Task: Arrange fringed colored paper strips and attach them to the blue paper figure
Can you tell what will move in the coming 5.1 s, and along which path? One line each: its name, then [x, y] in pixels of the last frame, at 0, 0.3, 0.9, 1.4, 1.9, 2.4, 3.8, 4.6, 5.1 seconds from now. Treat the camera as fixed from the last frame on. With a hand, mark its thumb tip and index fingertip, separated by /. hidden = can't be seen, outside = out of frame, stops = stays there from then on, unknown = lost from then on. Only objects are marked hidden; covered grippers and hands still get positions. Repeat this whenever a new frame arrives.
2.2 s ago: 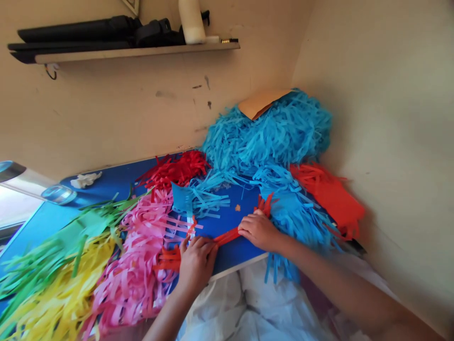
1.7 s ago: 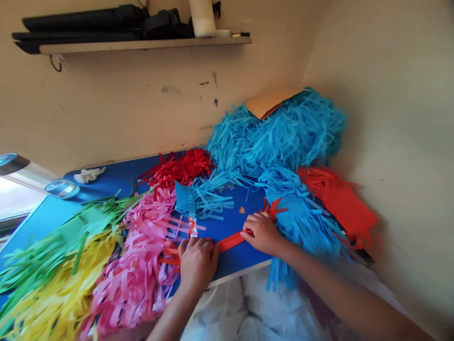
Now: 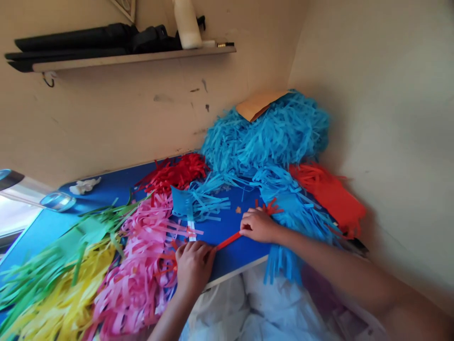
orange fringed paper strip: [227, 242] [226, 242] [227, 241] [227, 243] [228, 244] [227, 243] [233, 298] [223, 308] [218, 313]
left hand: [215, 246]/[214, 252] [214, 245]/[214, 248] [222, 244]/[225, 245] [217, 251]/[222, 248] [215, 247]/[215, 250] [222, 247]/[226, 248] [220, 293]/[226, 289] unknown
right hand: [241, 232]/[244, 232] [241, 231]/[244, 230] [232, 236]/[236, 237] [236, 237]/[237, 241] [242, 235]/[244, 236] [234, 239]/[235, 241] [228, 299]/[234, 290] [227, 192]/[226, 191] [229, 255]/[224, 255]

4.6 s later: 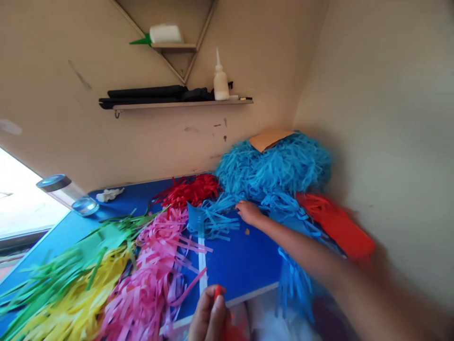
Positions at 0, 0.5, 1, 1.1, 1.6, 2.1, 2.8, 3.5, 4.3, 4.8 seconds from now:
orange fringed paper strip: [237, 320] [230, 327] outside outside [243, 339] [242, 340] outside outside outside outside
right hand: [238, 211]/[237, 210] [242, 269]/[237, 269] [253, 314]/[255, 312] [256, 315]/[255, 317] [256, 328]/[254, 325] [262, 324]/[263, 331] [262, 331]/[258, 332] [261, 325]/[260, 333] [266, 328]/[264, 336] outside

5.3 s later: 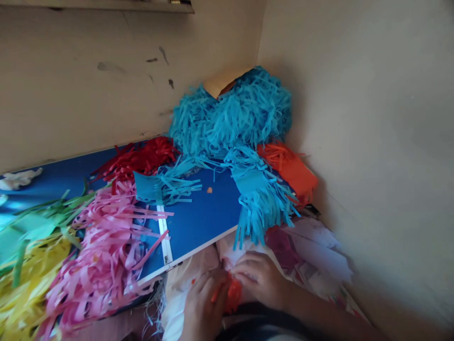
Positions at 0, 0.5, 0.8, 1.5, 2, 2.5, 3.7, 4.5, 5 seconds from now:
orange fringed paper strip: [230, 294] [214, 301] [223, 307] [221, 315] [220, 316] [208, 315] [209, 314] [198, 325] [195, 328]
white string: hidden hidden hidden hidden hidden [214, 281] hidden hidden [202, 287]
left hand: [222, 284]/[224, 285] [216, 277]/[213, 282] [249, 286]/[248, 290] [235, 287]/[232, 294] [230, 298]/[229, 306] [204, 288]/[203, 282] [203, 290]/[204, 268] [195, 291]/[197, 299] [190, 295]/[190, 287]
right hand: [240, 272]/[235, 277] [260, 265]/[258, 266] [258, 275]/[256, 276] [261, 266]/[257, 282] [263, 238]/[259, 249] [212, 290]/[220, 306] [281, 209]/[279, 212] [191, 287]/[190, 294] [201, 298]/[205, 318]

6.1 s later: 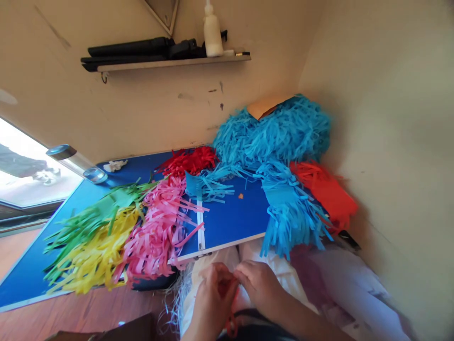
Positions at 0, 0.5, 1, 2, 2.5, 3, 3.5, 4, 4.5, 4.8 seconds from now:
orange fringed paper strip: [229, 301] [225, 309] [222, 311] [210, 325] stops
blue fringed paper strip: [201, 187] [201, 187] [201, 187] [238, 253] [233, 226] [244, 230] [241, 238] [233, 231] [223, 219] [218, 222]
white string: [275, 248] [307, 224] [334, 222] [346, 201] stops
left hand: [237, 281]/[228, 274] [230, 278]/[235, 280] unknown

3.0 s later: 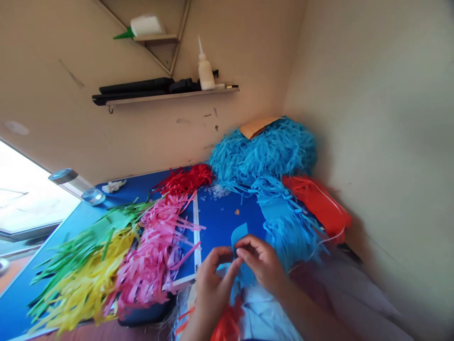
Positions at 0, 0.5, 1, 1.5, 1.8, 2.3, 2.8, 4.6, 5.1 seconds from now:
blue fringed paper strip: [240, 248] [238, 256] [229, 250] [219, 238] [215, 241] [222, 235] [215, 230] [230, 240] [226, 238]
left hand: [238, 259]/[232, 256] [227, 257]/[228, 259] [226, 279]/[225, 263] [215, 247]/[210, 240] [186, 263]/[180, 274] [209, 241]/[218, 225] [193, 221]/[203, 210] [215, 255]/[228, 239] [221, 252]/[225, 251]
right hand: [238, 249]/[236, 249] [243, 248]/[245, 244] [245, 245]/[234, 241] [248, 247]/[235, 243] [238, 239]/[228, 237] [234, 232]/[225, 227] [206, 258]/[206, 240] [268, 212]/[267, 209] [237, 245]/[235, 245]

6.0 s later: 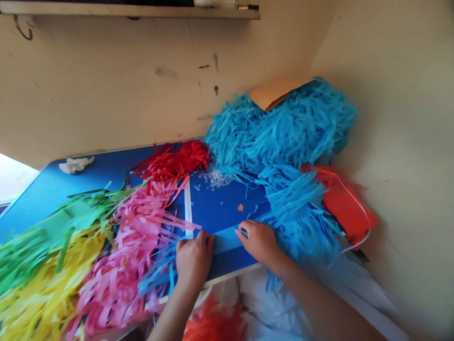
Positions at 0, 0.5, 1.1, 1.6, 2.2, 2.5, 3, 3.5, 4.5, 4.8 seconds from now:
left hand: [211, 235]/[207, 240] [216, 252]/[221, 246] [211, 245]/[214, 244] [209, 237]/[208, 245] [209, 235]/[208, 237] [213, 241]/[218, 240] [216, 238]/[218, 242] [212, 242]/[211, 244] [215, 241]/[224, 241] [221, 237]/[224, 240]
right hand: [238, 231]/[241, 233] [247, 243]/[241, 240] [242, 234]/[239, 234] [237, 228]/[242, 230] [238, 225]/[242, 223] [238, 234]/[239, 235] [233, 231]/[233, 230] [243, 230]/[245, 229] [234, 234]/[237, 236] [231, 232]/[233, 232]

